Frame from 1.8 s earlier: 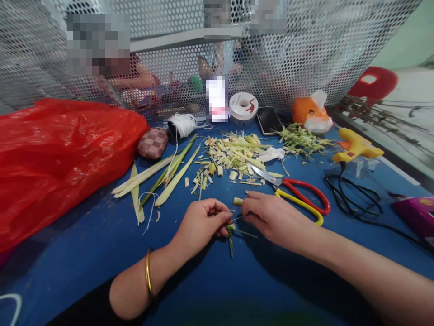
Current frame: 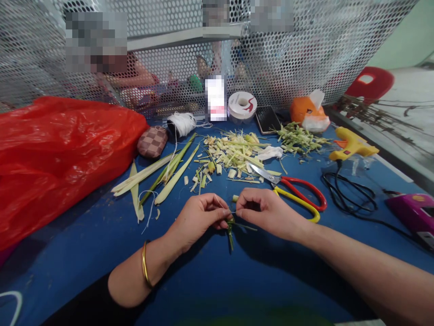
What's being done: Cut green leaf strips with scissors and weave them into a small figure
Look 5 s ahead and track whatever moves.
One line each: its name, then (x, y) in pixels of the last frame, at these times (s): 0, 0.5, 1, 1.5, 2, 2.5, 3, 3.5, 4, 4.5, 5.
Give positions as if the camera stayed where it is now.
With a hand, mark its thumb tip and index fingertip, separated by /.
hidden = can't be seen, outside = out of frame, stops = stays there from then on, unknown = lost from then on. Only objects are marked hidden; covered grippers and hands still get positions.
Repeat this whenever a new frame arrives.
left hand: (233, 211)/(228, 210) (236, 218)/(230, 215) (225, 214)/(231, 216) (225, 211)/(232, 206) (226, 211)/(234, 207) (225, 208)/(232, 207) (227, 209)/(232, 208) (227, 211)/(233, 209) (224, 212)/(232, 210) stops
right hand: (241, 212)/(241, 218) (238, 206)/(231, 200) (238, 212)/(228, 210) (235, 211)/(225, 213) (237, 208)/(229, 215) (235, 207)/(233, 208) (237, 206)/(232, 207) (238, 206)/(235, 214) (239, 208)/(240, 214) (254, 208)/(251, 220) (241, 218)/(247, 226)

